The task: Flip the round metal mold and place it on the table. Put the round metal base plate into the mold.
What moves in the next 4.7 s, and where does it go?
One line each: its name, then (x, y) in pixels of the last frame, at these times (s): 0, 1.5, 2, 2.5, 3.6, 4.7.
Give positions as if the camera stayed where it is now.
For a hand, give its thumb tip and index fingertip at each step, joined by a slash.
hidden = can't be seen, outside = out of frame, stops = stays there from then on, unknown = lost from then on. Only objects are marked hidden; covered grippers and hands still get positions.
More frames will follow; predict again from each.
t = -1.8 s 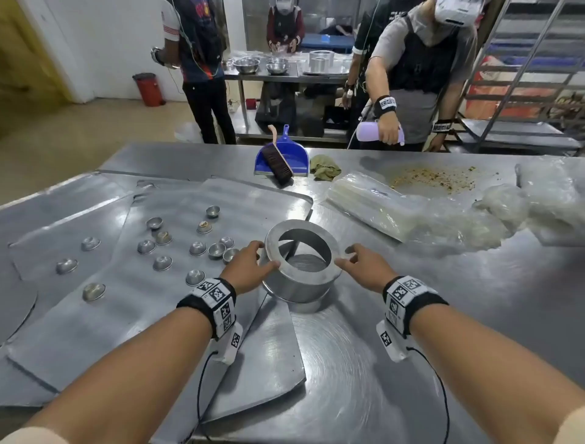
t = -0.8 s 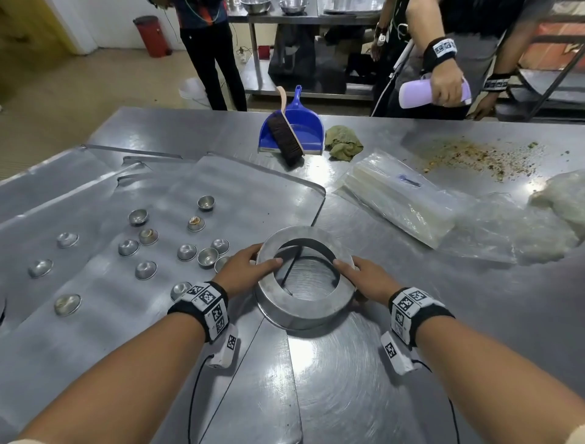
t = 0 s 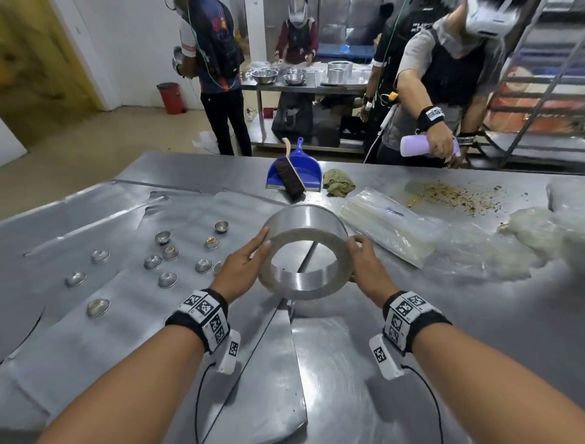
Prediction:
round metal mold: (305, 252) (370, 278) (370, 265) (370, 261) (376, 253) (376, 253)
left hand: (270, 240)/(269, 225) (341, 284)/(335, 259) (349, 262)/(335, 243) (347, 257)/(334, 240) (230, 306)/(224, 311) outside
right hand: (349, 234)/(347, 237) (405, 295)/(405, 267) (401, 269)/(407, 253) (401, 263)/(408, 254) (256, 294)/(264, 291) (12, 313)/(41, 299)

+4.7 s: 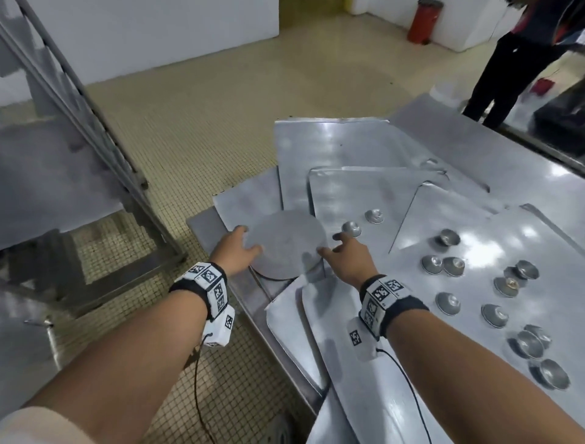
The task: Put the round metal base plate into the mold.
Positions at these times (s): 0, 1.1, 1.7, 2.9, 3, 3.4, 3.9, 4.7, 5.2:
round metal base plate: (285, 244) (291, 237) (301, 228) (530, 392) (584, 436) outside outside outside outside
left hand: (262, 246)/(247, 229) (273, 235)/(258, 225) (254, 203)/(259, 218) (477, 359)/(467, 317) (525, 395)/(513, 349) outside outside outside outside
right hand: (318, 246)/(332, 238) (326, 242)/(331, 228) (364, 228)/(351, 221) outside outside outside outside outside outside

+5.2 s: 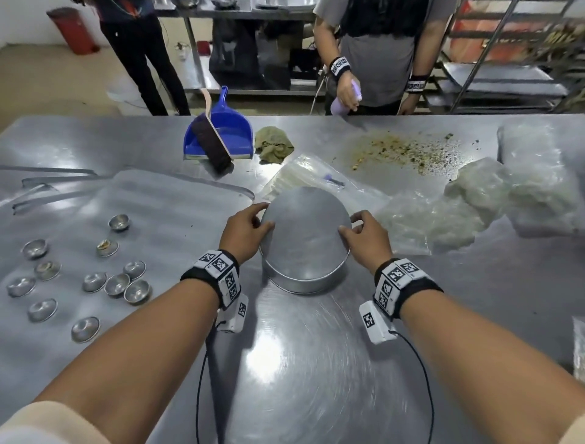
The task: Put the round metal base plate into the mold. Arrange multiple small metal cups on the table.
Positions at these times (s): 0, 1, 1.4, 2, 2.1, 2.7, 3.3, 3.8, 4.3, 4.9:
round metal mold: (305, 261) (302, 248) stops
round metal base plate: (305, 233) (300, 250) stops
small metal cup: (137, 292) (137, 292) (137, 292) (137, 292) (137, 292) (137, 292) (137, 292) (137, 292) (136, 294) (134, 311)
left hand: (273, 221)/(269, 204) (269, 239)/(263, 221) (264, 245)/(263, 229) (269, 239)/(260, 222) (269, 240)/(258, 223) (253, 255)/(246, 243) (107, 360)/(99, 345) (77, 338)/(76, 314) (88, 333)/(82, 323) (87, 345)/(71, 327)
right hand: (341, 224)/(350, 222) (334, 239)/(343, 229) (340, 245)/(341, 235) (342, 241)/(344, 228) (341, 240)/(345, 228) (316, 245)/(319, 240) (174, 312)/(182, 303) (128, 313)/(144, 279) (126, 303)/(136, 291) (118, 324)/(131, 304)

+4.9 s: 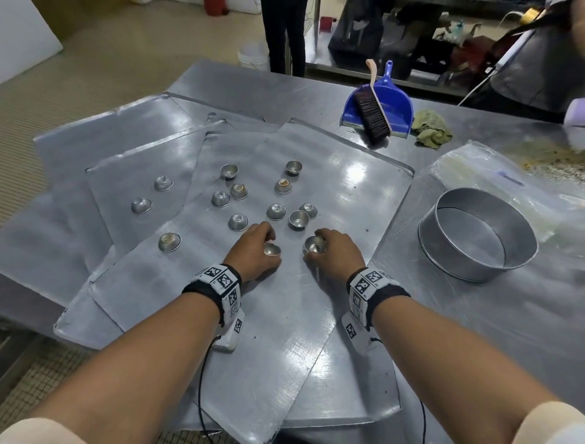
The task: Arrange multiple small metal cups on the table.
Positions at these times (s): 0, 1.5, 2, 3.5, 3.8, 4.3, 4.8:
small metal cup: (271, 249) (301, 250) (411, 265) (453, 283) stops
small metal cup: (314, 245) (342, 251) (460, 284) (480, 291) stops
left hand: (280, 261)/(272, 242) (310, 261)/(303, 246) (426, 281)/(415, 255) (462, 297)/(453, 278) (465, 295)/(454, 280) (465, 295)/(453, 279) (442, 263)/(426, 249)
right hand: (307, 252)/(312, 239) (334, 259)/(343, 250) (449, 290)/(461, 278) (480, 299)/(482, 289) (481, 298)/(482, 288) (481, 300)/(484, 288) (478, 259)/(477, 263)

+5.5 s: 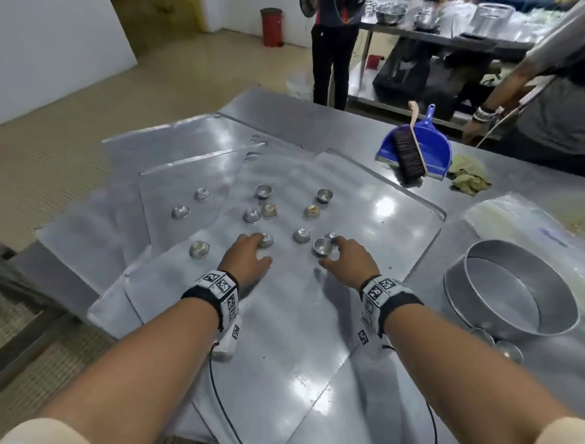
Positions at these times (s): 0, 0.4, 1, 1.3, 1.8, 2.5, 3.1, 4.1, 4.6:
small metal cup: (265, 241) (266, 241) (273, 254) (276, 258) (268, 266) (378, 289) (469, 369) (479, 367) (482, 366)
small metal cup: (323, 246) (323, 247) (316, 259) (317, 265) (315, 271) (426, 308) (509, 391) (510, 383) (509, 380)
left hand: (271, 258)/(265, 240) (269, 250)/(264, 228) (277, 260)/(267, 254) (282, 267)/(280, 247) (276, 278)/(271, 252) (389, 307)/(379, 278) (477, 391)/(473, 357) (482, 377)/(470, 357) (483, 378)/(475, 355)
right hand: (320, 259)/(329, 241) (316, 255)/(326, 234) (306, 265)/(318, 253) (309, 272)/(319, 261) (308, 276)/(317, 260) (412, 314)/(428, 297) (497, 401)/(514, 382) (503, 391)/(514, 380) (503, 389)/(513, 375)

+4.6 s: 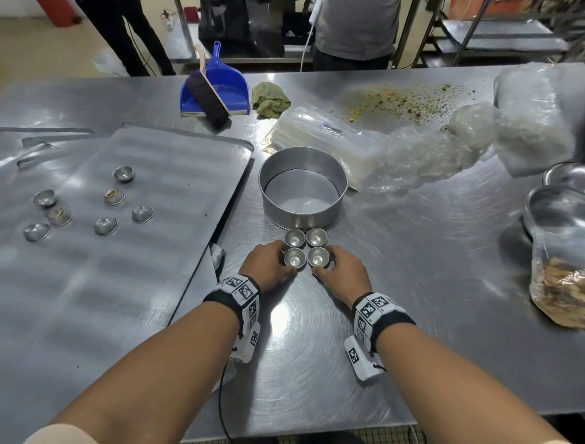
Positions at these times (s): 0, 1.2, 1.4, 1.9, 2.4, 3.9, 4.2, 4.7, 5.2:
small metal cup: outside outside outside outside outside (10, 292) (6, 301) (12, 306) (36, 293)
small metal cup: (106, 225) (106, 225) (106, 225) (106, 225) (105, 226) (86, 256) (84, 263) (90, 267) (107, 261)
left hand: (296, 267)/(289, 253) (288, 255)/(278, 237) (250, 240)/(238, 229) (73, 274)/(63, 269) outside (7, 297)/outside (5, 305)/outside (14, 313)/outside (36, 301)/(22, 285)
right hand: (313, 266)/(321, 252) (320, 245)/(327, 239) (279, 220)/(289, 214) (115, 248)/(129, 236) (83, 239)/(88, 213) (61, 267)/(65, 253) (64, 275)/(66, 264) (64, 283)/(65, 257) (83, 282)/(87, 262)

